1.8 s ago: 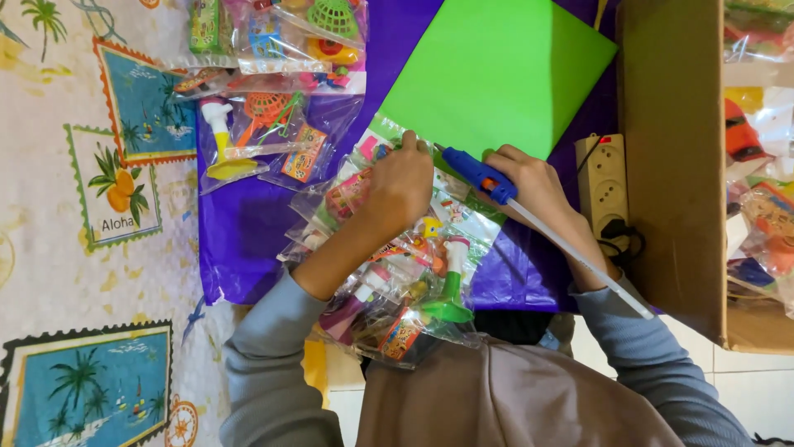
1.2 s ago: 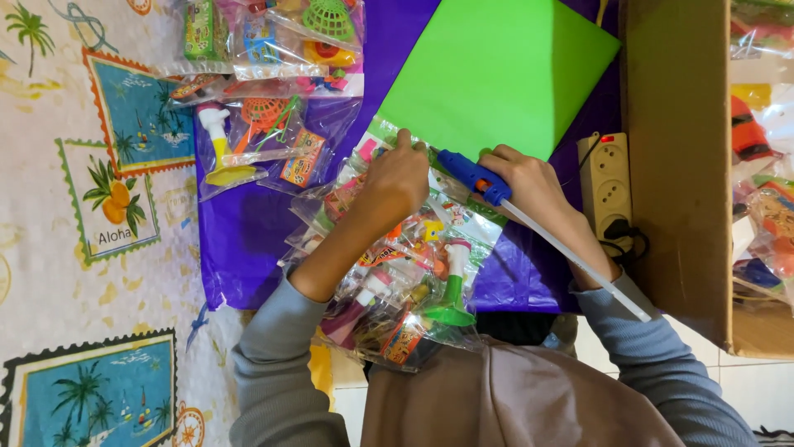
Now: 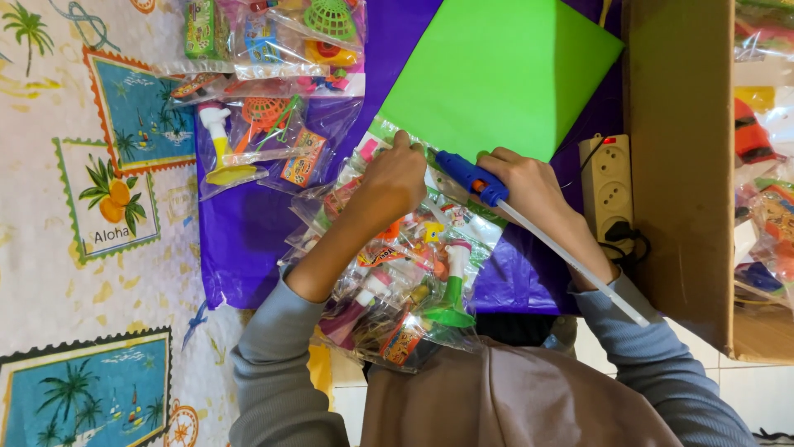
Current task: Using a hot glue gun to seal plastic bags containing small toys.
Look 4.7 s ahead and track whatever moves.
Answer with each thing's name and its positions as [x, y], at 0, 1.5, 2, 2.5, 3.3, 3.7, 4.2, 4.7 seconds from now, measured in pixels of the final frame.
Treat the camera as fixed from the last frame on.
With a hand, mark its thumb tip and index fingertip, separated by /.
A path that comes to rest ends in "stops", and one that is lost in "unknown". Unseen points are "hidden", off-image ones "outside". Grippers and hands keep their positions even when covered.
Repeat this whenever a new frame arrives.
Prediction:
blue hot glue gun: [473, 178] [478, 173] [480, 174] [482, 175] [526, 160] [498, 153] [484, 155] [475, 161]
clear bag with round orange toy: [387, 228] [389, 228] [390, 228] [390, 227] [420, 209] [434, 208] stops
left hand: [412, 180]/[411, 158] [411, 181]/[410, 160] [410, 181]/[410, 159] [411, 181]/[409, 160] [426, 161]/[437, 129] [439, 159]/[435, 144] [435, 161]/[427, 156] [426, 169]/[421, 165]
right hand: [480, 195]/[482, 172] [484, 195]/[497, 182] [486, 195]/[501, 186] [489, 194]/[503, 188] [489, 182]/[499, 181] [475, 179]/[488, 174] stops

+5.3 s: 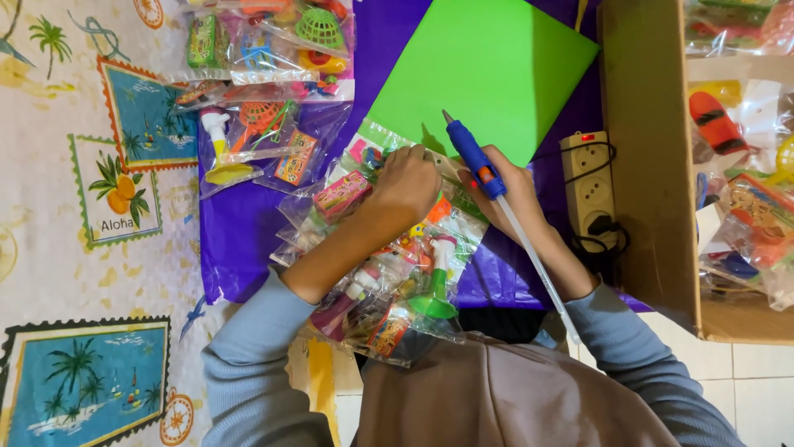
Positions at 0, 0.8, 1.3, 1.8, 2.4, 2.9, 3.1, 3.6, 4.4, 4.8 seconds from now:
blue hot glue gun: [474, 158] [479, 160] [482, 161] [491, 131] [521, 140] [482, 174] [474, 173] [469, 172] [471, 175] [474, 177]
clear bag with round orange toy: [437, 206] [434, 204] [433, 204] [434, 200] [428, 197] [403, 175] stops
left hand: [437, 173]/[424, 162] [433, 172]/[423, 165] [438, 174]/[421, 173] [464, 188]/[432, 182] [437, 171]/[423, 169] [428, 147]/[410, 162] [420, 144]/[405, 158] [424, 141]/[409, 153] stops
right hand: [462, 177]/[468, 164] [464, 177]/[467, 160] [462, 176]/[465, 161] [461, 152]/[460, 149] [489, 152]/[480, 166] [463, 179]/[474, 203] [453, 180]/[465, 200] [451, 177]/[465, 189] [448, 180]/[470, 196] [450, 178]/[475, 196]

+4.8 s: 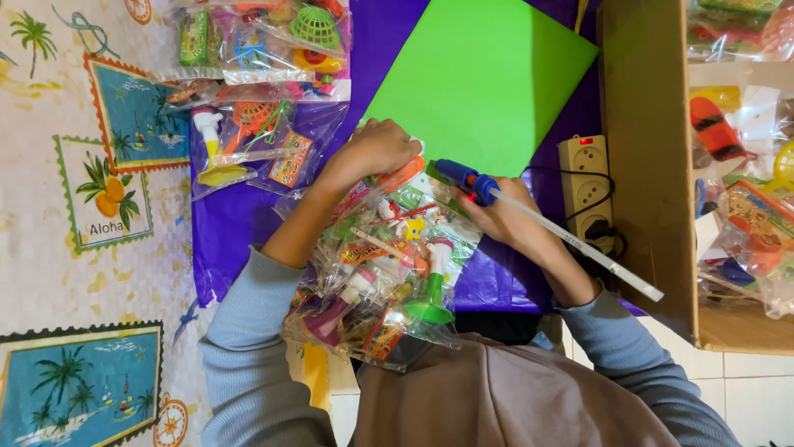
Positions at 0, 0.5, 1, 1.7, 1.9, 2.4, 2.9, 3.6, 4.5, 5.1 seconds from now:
blue hot glue gun: [468, 180] [465, 175] [467, 178] [510, 176] [537, 183] [535, 187] [518, 191] [524, 181] [515, 187] [525, 185]
clear bag with round orange toy: [398, 178] [398, 178] [399, 177] [403, 205] [413, 203] [407, 197] [406, 205] [404, 194] [404, 193] [397, 181]
left hand: [417, 146]/[404, 150] [417, 147]/[404, 151] [416, 148]/[404, 153] [442, 177]/[416, 171] [453, 182]/[423, 165] [457, 175]/[421, 160] [457, 185]/[424, 158] [443, 191]/[419, 152] [454, 188]/[429, 161] [448, 178]/[442, 168]
right hand: [444, 182]/[469, 199] [442, 186]/[473, 205] [446, 187]/[476, 205] [487, 193]/[505, 198] [512, 197]/[523, 201] [514, 205]/[519, 206] [502, 204]/[508, 208] [502, 191]/[496, 186] [494, 193]/[483, 207] [502, 193]/[492, 196]

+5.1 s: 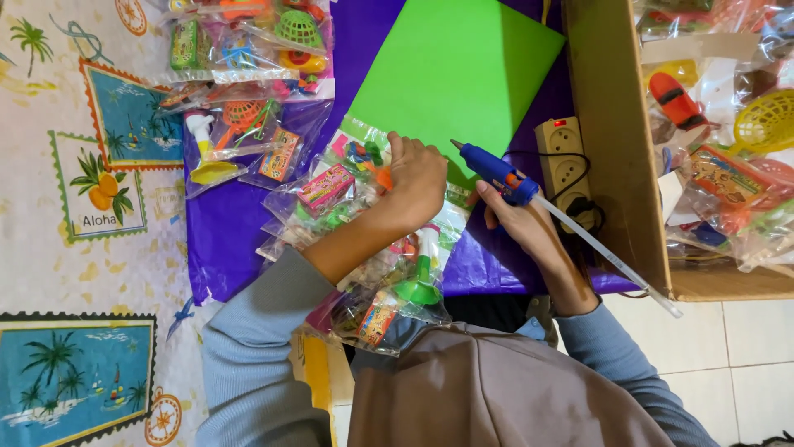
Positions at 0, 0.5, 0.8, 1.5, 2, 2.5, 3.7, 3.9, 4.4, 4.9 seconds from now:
blue hot glue gun: [499, 173] [489, 177] [469, 175] [462, 171] [463, 168] [468, 172] [481, 182] [494, 182] [500, 181] [506, 179]
clear bag with round orange toy: [382, 180] [401, 188] [400, 190] [400, 188] [401, 186] [403, 188] [381, 176] stops
left hand: [430, 175]/[424, 167] [427, 165]/[412, 164] [420, 161]/[411, 165] [414, 156]/[411, 162] [414, 156]/[410, 158] [415, 156]/[413, 156] [432, 180]/[425, 171] [432, 184]/[423, 175] [444, 190]/[435, 169] [435, 173]/[437, 164]
right hand: [476, 181]/[469, 186] [474, 187]/[477, 201] [453, 186]/[466, 196] [443, 180]/[457, 187] [442, 177]/[463, 187] [445, 178]/[465, 189] [467, 199]/[487, 198] [476, 194]/[494, 197] [482, 195]/[498, 199] [489, 193]/[504, 197]

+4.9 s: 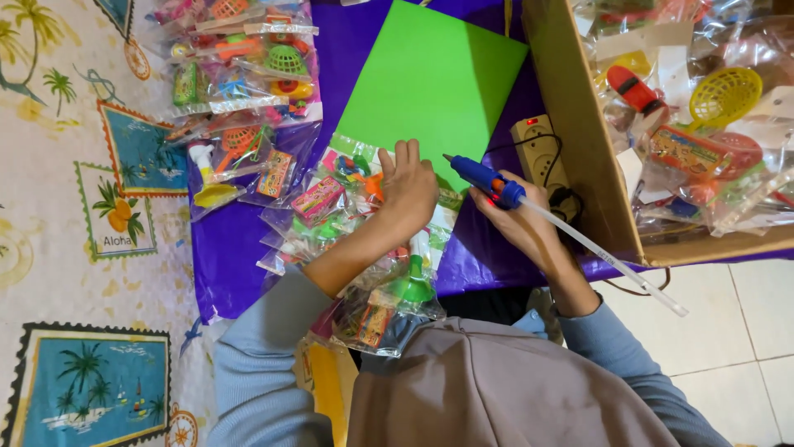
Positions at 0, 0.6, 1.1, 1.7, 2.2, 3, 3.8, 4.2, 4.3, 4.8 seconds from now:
blue hot glue gun: [486, 180] [478, 185] [478, 185] [478, 186] [479, 185] [471, 183] [462, 178] stops
left hand: [422, 182]/[423, 174] [420, 186]/[413, 174] [420, 188]/[413, 176] [424, 195]/[414, 174] [421, 190]/[417, 174] [416, 185]/[412, 183] [410, 183]/[407, 175] stops
right hand: [472, 195]/[486, 197] [463, 202]/[472, 196] [463, 201]/[471, 194] [462, 201]/[476, 197] [464, 201]/[475, 196] [458, 197]/[471, 196] [445, 193]/[463, 189] stops

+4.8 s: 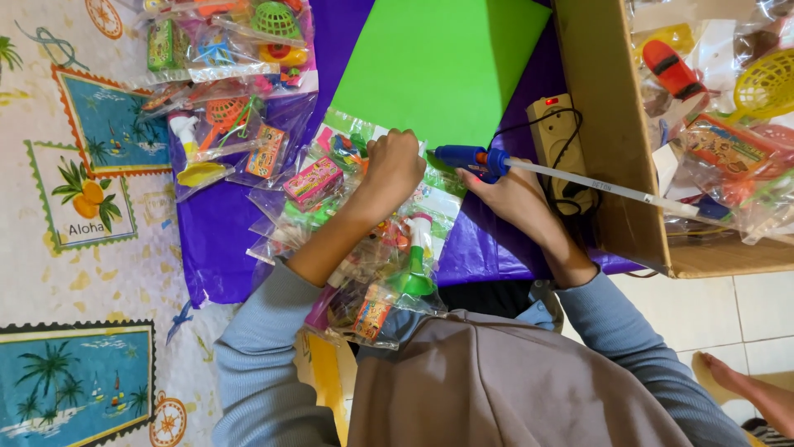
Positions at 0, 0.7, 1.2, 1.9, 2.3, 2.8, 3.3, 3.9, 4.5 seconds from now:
blue hot glue gun: [471, 159] [473, 162] [470, 166] [468, 191] [495, 162] [401, 98] [393, 108] [498, 144] [470, 149]
left hand: [412, 161]/[409, 153] [411, 162]/[410, 155] [411, 160]/[425, 151] [411, 157]/[424, 142] [417, 168]/[423, 156] [438, 200]/[419, 172] [435, 194]/[418, 173] [431, 186]/[424, 155] [421, 183]/[412, 164]
right hand: [455, 173]/[475, 173] [455, 178]/[478, 176] [459, 184]/[476, 178] [498, 210]/[479, 181] [481, 182]/[485, 166] [392, 122]/[396, 104] [391, 140]/[399, 113] [471, 179]/[463, 157] [508, 163]/[487, 139]

